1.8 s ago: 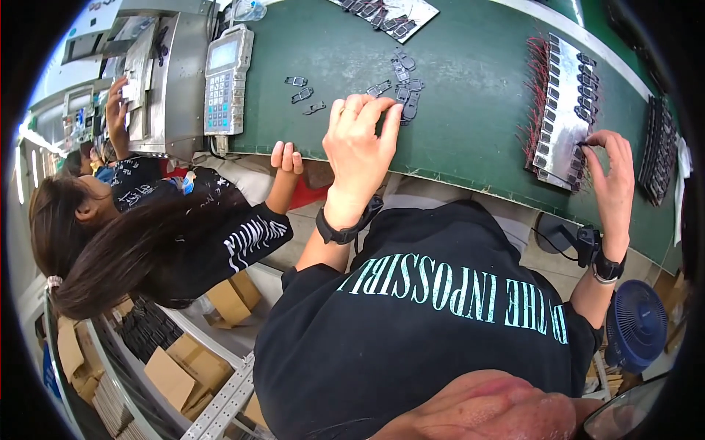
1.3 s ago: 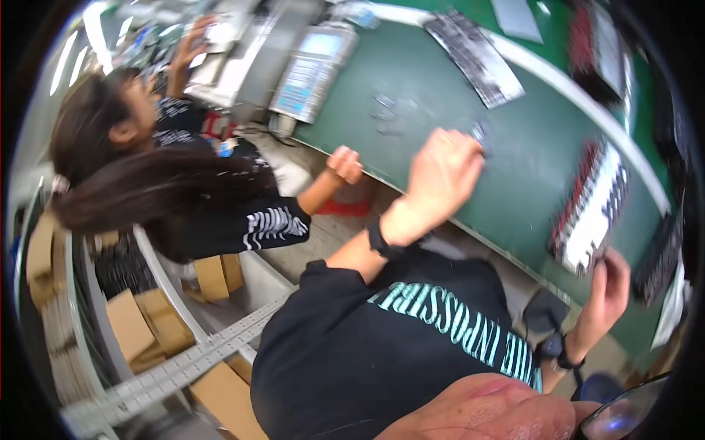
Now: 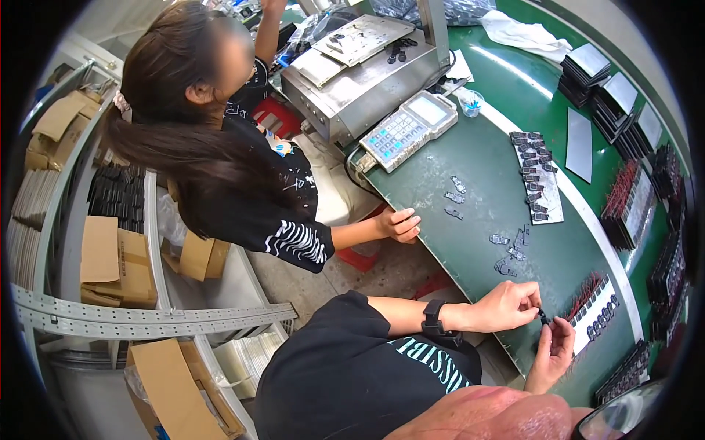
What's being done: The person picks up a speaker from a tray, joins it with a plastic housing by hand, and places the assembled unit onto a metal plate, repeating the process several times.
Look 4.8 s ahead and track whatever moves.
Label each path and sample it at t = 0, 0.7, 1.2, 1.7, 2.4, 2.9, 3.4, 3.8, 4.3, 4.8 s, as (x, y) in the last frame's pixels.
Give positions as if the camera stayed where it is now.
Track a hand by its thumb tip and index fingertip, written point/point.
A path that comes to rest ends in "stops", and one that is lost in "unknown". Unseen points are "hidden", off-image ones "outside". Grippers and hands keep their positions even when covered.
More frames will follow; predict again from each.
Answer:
black plastic housing: (541, 313) (535, 305) (535, 313) (533, 314) (537, 327) (581, 337) stops
small wired speaker: (546, 321) (537, 306) (536, 314) (534, 316) (537, 328) (581, 337) stops
black plastic housing: hidden (516, 273) (516, 273) (516, 273) (516, 273) (516, 273) (516, 273) (515, 274) (515, 293) (527, 305)
small wired speaker: (574, 351) (574, 351) (574, 351) (574, 351) (574, 351) (574, 351) (575, 351) (581, 359) (539, 337) (530, 307)
right hand: (548, 328)/(552, 321) (542, 315)/(545, 310) (538, 322)/(541, 317) (535, 323)/(538, 319) (539, 333)/(548, 323) (582, 344)/(586, 340) (575, 363)/(581, 354) (573, 366)/(579, 360) (539, 345)/(544, 336) (533, 314)/(536, 308)

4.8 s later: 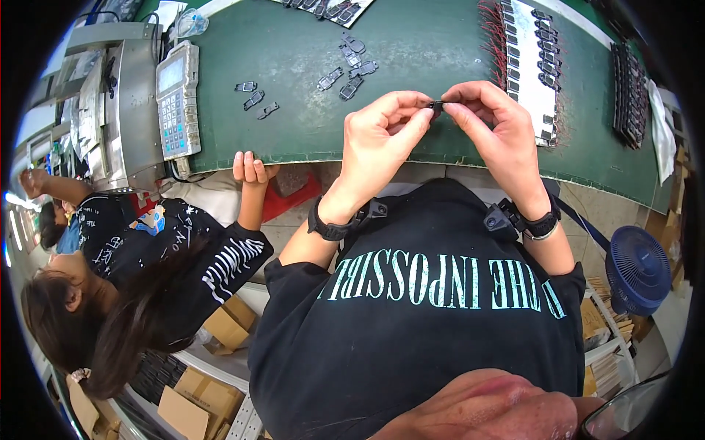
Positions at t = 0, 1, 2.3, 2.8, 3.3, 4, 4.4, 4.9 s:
black plastic housing: (433, 108) (443, 114) (550, 92) stops
small wired speaker: (438, 107) (445, 115) (550, 92) stops
black plastic housing: (350, 87) (350, 87) (350, 87) (360, 92) (470, 110) (466, 117) (468, 123) (473, 124)
small wired speaker: (548, 119) (548, 119) (547, 114) (564, 125) (470, 112) (464, 119) (465, 125) (471, 125)
left hand: (426, 114)/(424, 103) (431, 115)/(435, 113) (415, 122)/(417, 111) (347, 97)/(344, 87) (453, 123)/(458, 102) (457, 126)/(460, 107) (459, 133)/(463, 112) (463, 133)/(467, 115)
right hand: (453, 109)/(450, 99) (454, 116)/(451, 100) (559, 126)/(558, 113) (569, 134)/(571, 124) (482, 118)/(479, 104) (476, 122)/(472, 113) (478, 124)/(476, 120) (481, 126)/(476, 107)

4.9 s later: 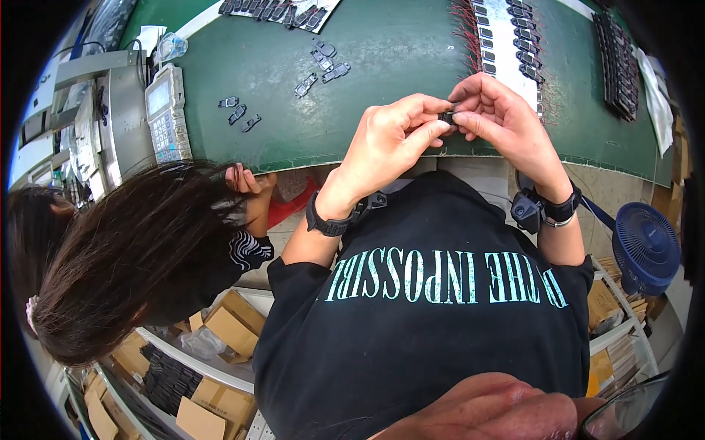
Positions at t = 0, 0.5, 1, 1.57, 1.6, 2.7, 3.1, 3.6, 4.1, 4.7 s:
black plastic housing: (446, 117) (451, 118) (451, 111) (454, 118) (455, 118) (452, 110) (454, 114) (464, 113) (477, 115) (474, 111)
small wired speaker: (448, 117) (453, 118) (453, 111) (456, 118) (457, 118) (453, 110) (455, 114) (466, 113) (479, 116) (476, 112)
left hand: (440, 126)/(445, 107) (444, 128)/(451, 106) (442, 124)/(448, 98) (449, 130)/(455, 105) (449, 131)/(455, 105) (447, 122)/(454, 98) (444, 118)/(450, 107) (451, 118)/(454, 105) (461, 124)/(465, 97) (460, 123)/(463, 96)
right hand: (458, 117)/(452, 97) (465, 117)/(462, 108) (470, 117)/(464, 104) (469, 120)/(464, 112) (469, 120)/(464, 112) (471, 122)/(467, 106) (466, 127)/(469, 114) (470, 119)/(469, 111) (488, 118)/(479, 113) (484, 120)/(484, 102)

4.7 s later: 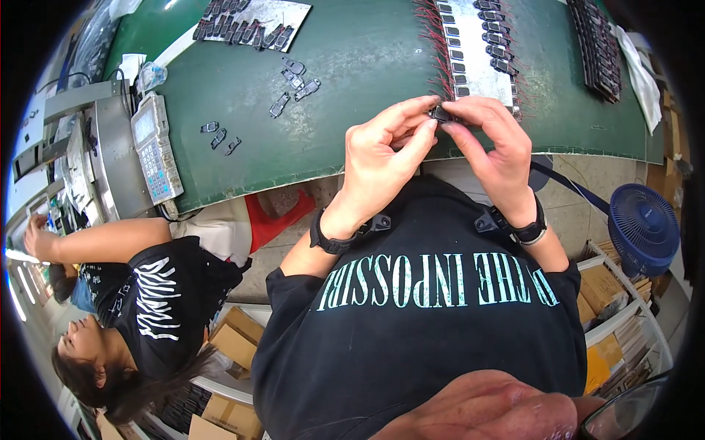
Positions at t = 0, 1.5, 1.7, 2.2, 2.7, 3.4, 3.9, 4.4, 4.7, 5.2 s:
black plastic housing: (441, 114) (508, 101) (510, 85) (488, 53) stops
small wired speaker: (442, 114) (507, 101) (509, 85) (488, 53) stops
black plastic housing: (307, 89) (307, 89) (307, 89) (307, 89) (311, 87) (427, 96) (409, 83) (402, 80) (414, 76) (461, 90)
small wired speaker: hidden hidden (505, 109) (505, 109) (517, 114) (465, 130) (414, 83) (405, 80) (416, 76) (461, 90)
left hand: (431, 127)/(432, 100) (451, 135)/(448, 121) (448, 133)/(446, 117) (414, 135)/(415, 127) (306, 94)/(301, 83) (409, 99)/(404, 76) (402, 89)/(408, 76) (401, 89)/(403, 76) (409, 85)/(411, 76) (433, 110)/(431, 95)
right hand: (455, 121)/(453, 103) (509, 117)/(510, 107) (521, 91)/(521, 83) (517, 102)/(515, 86) (525, 119)/(524, 106) (475, 135)/(468, 120) (436, 92)/(431, 80) (425, 88)/(419, 76) (428, 83)/(421, 75) (466, 102)/(467, 88)

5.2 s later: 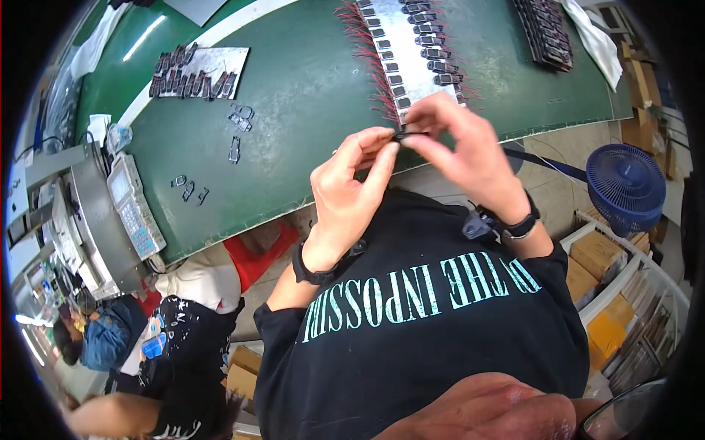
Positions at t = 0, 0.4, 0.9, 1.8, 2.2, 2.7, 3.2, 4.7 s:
black plastic housing: (408, 134) (461, 97) (426, 110) stops
small wired speaker: (408, 134) (458, 96) (426, 110) stops
black plastic housing: (240, 122) (240, 122) (240, 122) (249, 111) (302, 125) (326, 124) (325, 125) (352, 147)
small wired speaker: (425, 138) (425, 138) (425, 138) (436, 119) (409, 111) (398, 109) (372, 137) (380, 137)
left hand: (388, 146)/(384, 130) (379, 144)/(381, 128) (302, 149)/(296, 135) (256, 120)/(241, 123) (294, 141)/(295, 120) (325, 137)/(320, 107) (324, 141)/(322, 109) (345, 164)/(343, 129)
right hand: (421, 132)/(421, 116) (469, 100)/(466, 87) (432, 126)/(423, 112) (436, 119)/(428, 99) (431, 108)/(404, 98) (403, 112)/(393, 92) (377, 136)/(374, 111) (384, 141)/(365, 129)

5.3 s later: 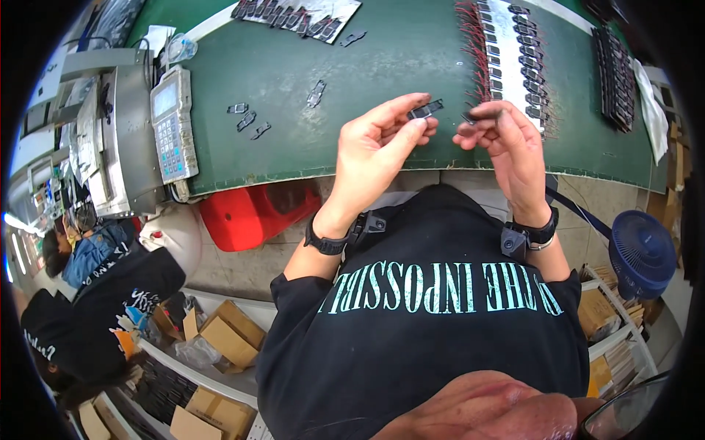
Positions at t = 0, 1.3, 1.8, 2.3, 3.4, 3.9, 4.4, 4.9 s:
black plastic housing: (425, 109) (434, 120) (437, 121) (441, 128) (532, 129) (529, 124) (530, 123) hidden
small wired speaker: (476, 118) (439, 119) (440, 121) (443, 128) (531, 129) (528, 124) (530, 122) hidden
left hand: (419, 122)/(421, 95) (431, 131)/(436, 103) (434, 130)/(438, 110) (437, 137)/(434, 121) (484, 141)/(480, 123) (459, 133)/(461, 124) (427, 121)/(428, 112) (288, 107)/(282, 101)
right hand: (483, 120)/(473, 110) (458, 121)/(449, 110) (455, 121)/(449, 112) (455, 125)/(454, 108) (541, 141)/(545, 131) (540, 132)/(543, 124) (539, 132)/(542, 122) (516, 114)/(514, 104)

